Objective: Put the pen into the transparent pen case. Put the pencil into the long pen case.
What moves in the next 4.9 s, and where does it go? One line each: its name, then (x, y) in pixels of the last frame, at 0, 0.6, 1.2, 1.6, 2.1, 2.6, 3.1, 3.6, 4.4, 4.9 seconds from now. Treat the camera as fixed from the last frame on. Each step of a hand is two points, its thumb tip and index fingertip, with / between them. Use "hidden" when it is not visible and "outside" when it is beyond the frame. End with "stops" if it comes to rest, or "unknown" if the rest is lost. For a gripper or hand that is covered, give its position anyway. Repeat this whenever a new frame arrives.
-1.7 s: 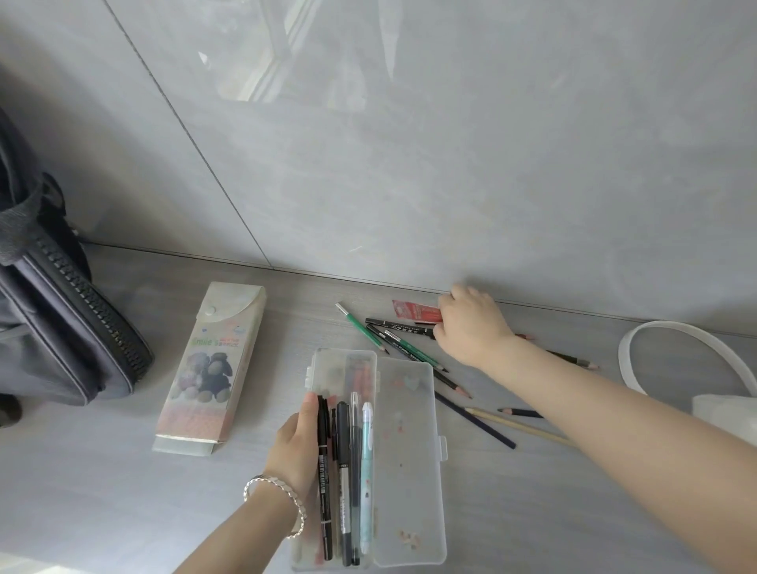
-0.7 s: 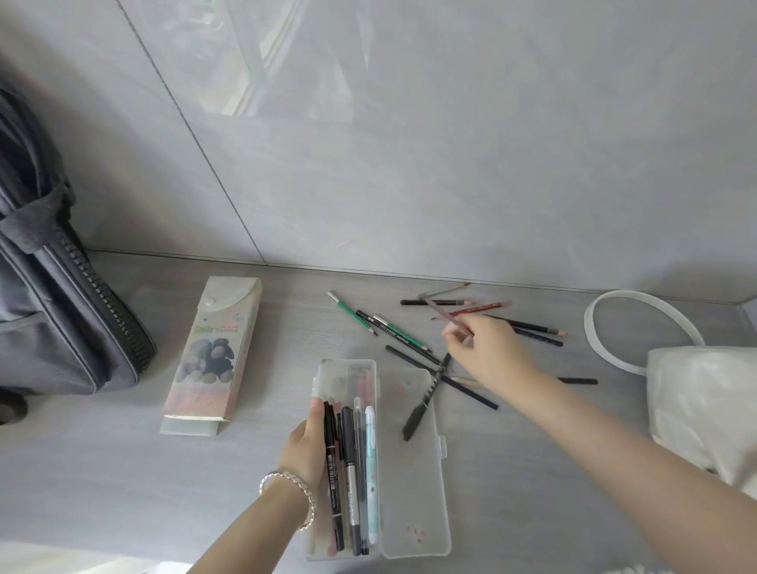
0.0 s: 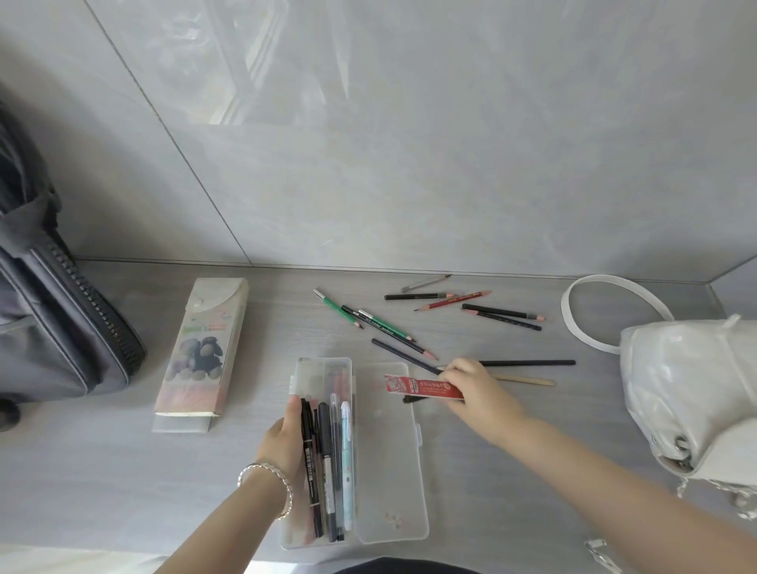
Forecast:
transparent pen case with stickers: (354, 452) (377, 403) (377, 407) (373, 419) (388, 418) (390, 425) (360, 432) (356, 404) (269, 378) (269, 378)
red and white pen refill packet: (426, 387) (366, 392) (377, 389) (411, 363) (358, 430) (342, 431) (340, 434) hidden hidden hidden
black capped pen: (416, 398) (359, 422) (368, 431) (366, 430) (365, 436) (365, 443) hidden hidden hidden hidden
left hand: (293, 392)/(312, 415) (315, 350)/(341, 369) (336, 355)/(350, 369) (338, 358)/(353, 371) (341, 360)/(362, 372) (329, 368)/(348, 397) (340, 369)/(356, 406) (384, 423)/(334, 374) (251, 342)/(225, 334) (224, 415)/(151, 380)
right hand: (437, 394)/(435, 384) (348, 412)/(372, 407) (358, 392)/(374, 368) (401, 344)/(384, 338) (354, 400)/(356, 380) (448, 359)/(425, 385) (351, 412)/(365, 369) (355, 386)/(352, 386) (368, 380)/(356, 376) (358, 392)/(345, 392)

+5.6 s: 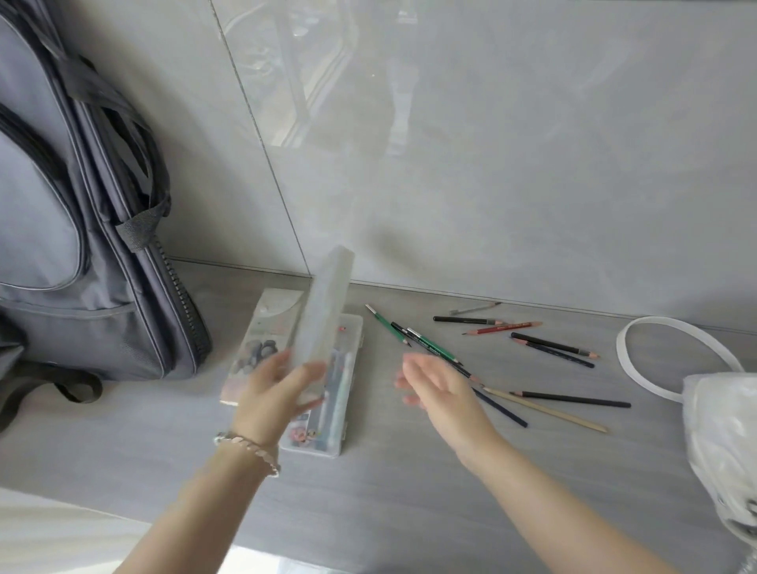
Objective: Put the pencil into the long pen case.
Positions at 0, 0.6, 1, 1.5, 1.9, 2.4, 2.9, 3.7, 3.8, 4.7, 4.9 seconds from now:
long frosted pen case: (319, 322) (480, 402) (424, 391) (412, 397) (405, 398) (417, 400) (448, 399) (379, 374) (384, 377) (416, 370) (425, 366)
tan wooden pencil: (546, 409) (546, 409) (546, 409) (552, 388) (624, 342) (631, 361) (472, 371) (383, 361) (390, 361) (433, 325) (437, 317)
long black pencil: (571, 399) (571, 399) (571, 399) (543, 397) (551, 393) (566, 385) (426, 404) (371, 384) (374, 389) (406, 389) (410, 385)
long navy pencil: (491, 402) (491, 402) (491, 402) (491, 402) (491, 402) (491, 402) (491, 402) (449, 383) (468, 372) (413, 379) (414, 379)
left hand: (337, 372)/(305, 347) (467, 448)/(456, 432) (395, 403)/(403, 387) (393, 408)/(392, 400) (397, 406)/(384, 390) (412, 402)/(396, 391) (434, 406)/(415, 385) (364, 375)/(342, 369) (370, 377)/(355, 371) (410, 373)/(406, 367) (410, 372)/(393, 360)
right hand: (403, 360)/(395, 358) (515, 346)/(463, 353) (517, 391)/(515, 377) (570, 410)/(556, 389) (552, 376)/(555, 377) (550, 354)/(547, 376) (408, 397)/(417, 391) (469, 395)/(460, 382) (478, 390)/(465, 374) (432, 374)/(408, 378) (416, 402)/(399, 376)

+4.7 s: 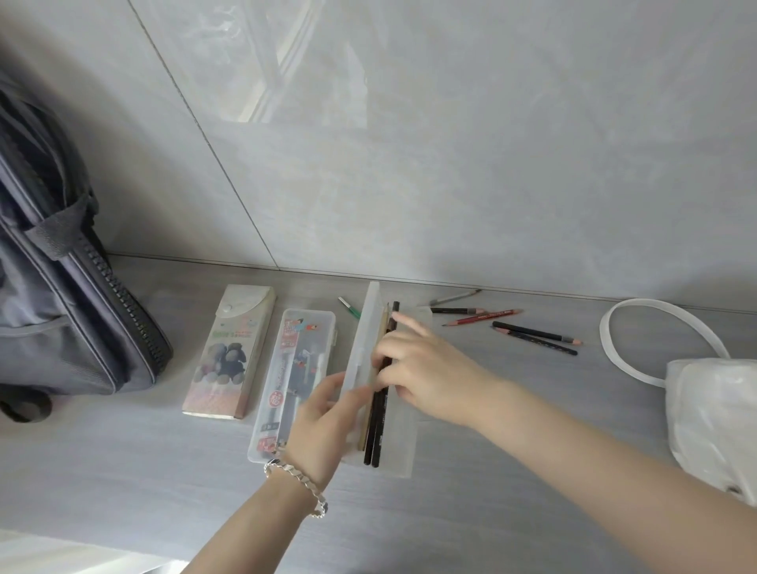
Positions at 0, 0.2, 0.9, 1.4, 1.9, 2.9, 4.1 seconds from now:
long frosted pen case: (383, 385) (392, 382) (390, 376) (355, 359) (342, 371) (352, 349) (367, 380)
tan wooden pencil: (374, 385) (378, 370) (380, 379) (343, 366) (329, 378) (343, 356) (352, 380)
long black pencil: (375, 402) (379, 400) (388, 381) (348, 371) (334, 380) (348, 356) (356, 388)
long navy pencil: (386, 385) (388, 386) (397, 388) (351, 365) (337, 376) (353, 333) (358, 379)
dark pencil with pink tip: (480, 396) (480, 396) (480, 396) (480, 396) (430, 340) (360, 340) (365, 381)
green pencil with silver end: (424, 340) (424, 340) (424, 340) (424, 340) (424, 340) (424, 340) (400, 382)
red pencil: (483, 316) (483, 316) (483, 316) (483, 316) (483, 316) (486, 318) (441, 335)
left hand: (379, 386)/(378, 373) (379, 384)/(362, 368) (384, 381)/(359, 370) (336, 361)/(327, 351) (321, 375)/(309, 360) (342, 356)/(326, 347) (352, 377)/(341, 365)
right hand: (407, 377)/(381, 381) (390, 407)/(373, 380) (381, 435)/(371, 425) (440, 347)/(446, 330) (475, 321)/(470, 319) (478, 340)/(463, 324) (410, 342)/(421, 355)

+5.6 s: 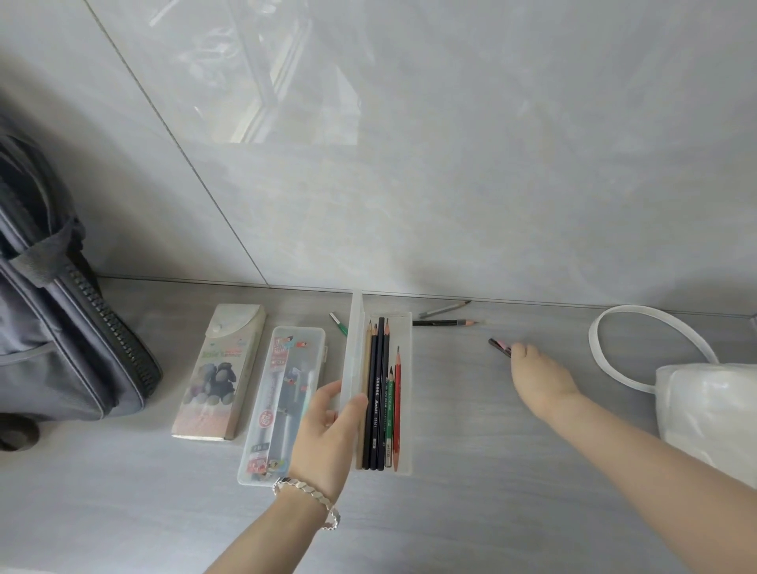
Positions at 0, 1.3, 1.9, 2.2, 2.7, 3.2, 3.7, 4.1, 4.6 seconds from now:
long frosted pen case: (378, 391) (395, 407) (395, 402) (393, 402) (362, 362) (353, 365) (376, 390) (386, 396) (386, 399)
tan wooden pencil: (365, 393) (382, 376) (383, 381) (380, 378) (350, 364) (341, 368) (361, 375) hidden hidden
long black pencil: (371, 399) (383, 416) (383, 416) (383, 416) (355, 375) (346, 378) (366, 399) hidden hidden
long navy pencil: (377, 393) (391, 411) (394, 406) (392, 408) (362, 367) (354, 370) (373, 395) (385, 404) (386, 408)
dark pencil with pink tip: (384, 394) (399, 411) hidden hidden hidden hidden hidden hidden hidden
green pencil with silver end: (389, 417) (403, 439) (392, 413) (387, 401) (379, 383) (369, 388) (385, 433) hidden hidden
red pencil: (397, 408) (421, 458) (425, 382) (422, 427) (391, 380) (381, 384) (402, 427) (415, 452) hidden
black charcoal pencil: (506, 348) (420, 428) (400, 402) (407, 415) (368, 365) (357, 365) (384, 397) (387, 420) hidden
black patterned pencil: (502, 349) (416, 448) (411, 409) (409, 391) (367, 336) (358, 337) hidden hidden hidden
short black pencil: (447, 322) (447, 322) (447, 322) (447, 322) (447, 322) (424, 311) (438, 429) (421, 446) (413, 436)
short thin grey pencil: (445, 309) (445, 309) (445, 309) (445, 309) (445, 309) (432, 327) (395, 416) (409, 434) (404, 434)
left hand: (358, 389)/(339, 368) (378, 412)/(370, 386) (381, 406)/(372, 390) (376, 400)/(370, 388) (347, 365)/(339, 356) (337, 369)/(319, 358) (357, 387)/(350, 375) (367, 395)/(360, 378) (375, 397)/(362, 385)
right hand: (528, 365)/(518, 355) (395, 405)/(419, 356) (381, 411)/(386, 400) (396, 409)/(394, 404) (452, 318)/(441, 300) (455, 339)/(450, 329) (411, 386)/(400, 400) (416, 413)/(392, 408) (379, 422)/(375, 378)

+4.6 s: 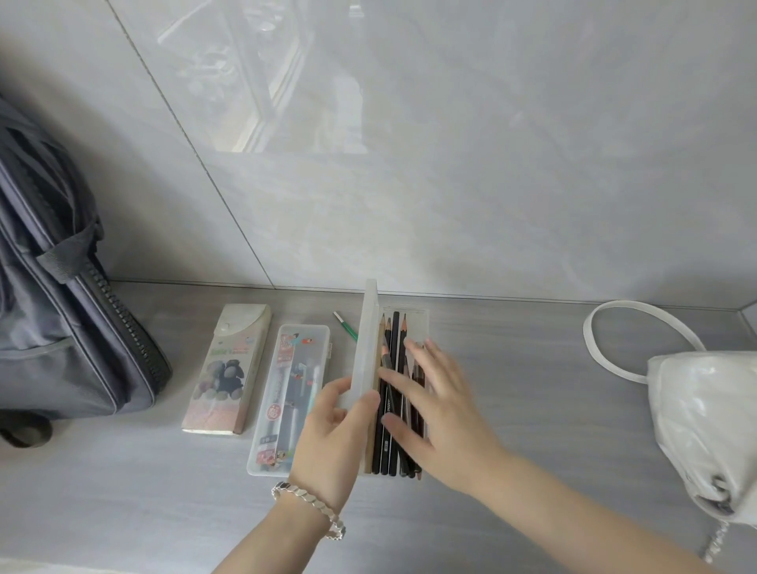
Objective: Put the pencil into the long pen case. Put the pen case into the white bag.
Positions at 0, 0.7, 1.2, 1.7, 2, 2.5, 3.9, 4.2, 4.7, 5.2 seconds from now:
long frosted pen case: (390, 385) (383, 375) (334, 357) (294, 323) (317, 332) (369, 365) (358, 371) (358, 392) stops
long navy pencil: (390, 393) (390, 380) (335, 360) (293, 326) (316, 335) (373, 369) hidden hidden hidden hidden
green pencil with silver end: hidden hidden (346, 382) (307, 345) (327, 355) hidden hidden hidden hidden hidden
green pencil with silver end: (347, 327) (347, 327) (346, 322) (346, 319) (363, 289) (385, 391) hidden hidden hidden hidden
red pencil: hidden hidden (363, 372) (322, 334) (344, 346) hidden hidden hidden hidden hidden
short black pencil: (418, 408) (416, 385) hidden hidden hidden hidden hidden hidden hidden hidden
white quilted bag: (707, 428) (707, 428) (707, 428) (707, 428) (707, 428) (707, 428) (707, 428) (707, 428) (751, 429) (644, 451)
left hand: (380, 382)/(367, 372) (372, 377)/(363, 367) (324, 360)/(315, 355) (278, 332)/(276, 322) (301, 334)/(286, 329) (358, 367)/(342, 367) (369, 411)/(357, 365) (533, 442)/(521, 416) (645, 490)/(628, 469) (705, 467)/(675, 446)
right hand: (384, 406)/(379, 367) (412, 372)/(411, 342) (371, 347)/(363, 341) (361, 334)/(362, 327) (374, 299)/(367, 295) (396, 390)/(384, 391) (475, 445)/(472, 448) (584, 446)/(566, 434) outside (665, 488)/(690, 462)

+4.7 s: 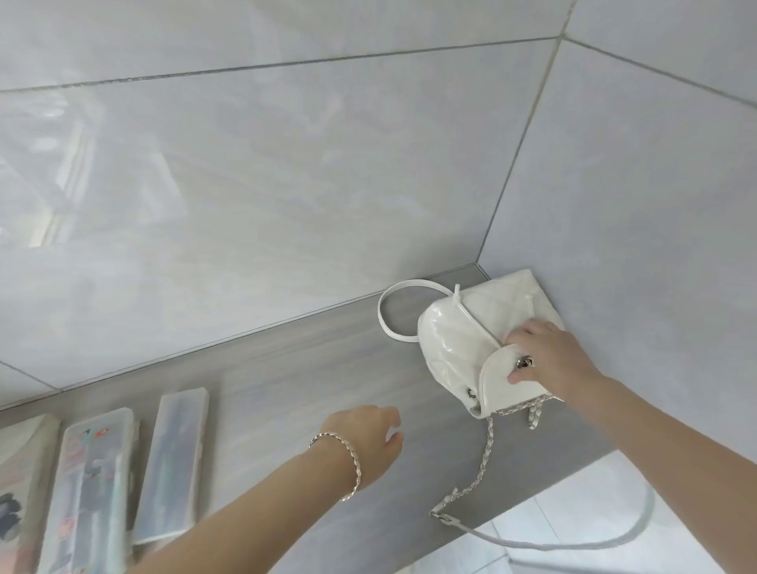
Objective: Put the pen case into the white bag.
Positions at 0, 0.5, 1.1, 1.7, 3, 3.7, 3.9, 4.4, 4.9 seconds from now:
white quilted bag: (494, 343) (415, 390) (321, 415) (326, 420) (321, 415) (324, 407) (331, 393) (331, 394) (339, 412)
left hand: (401, 422)/(400, 412) (379, 386)/(370, 380) (261, 418)/(252, 434) (273, 417)/(261, 437) (254, 483)/(271, 409) (255, 422)/(258, 401) (244, 368)/(238, 381) (212, 326)/(206, 329) (178, 402)/(173, 408)
right hand: (507, 378)/(506, 347) (369, 415)/(379, 387) (252, 437)/(269, 410) (284, 425)/(290, 433) (257, 455)/(274, 434) (235, 403)/(224, 381) (282, 461)/(269, 419) (313, 481)/(306, 487) (256, 355)/(246, 348)

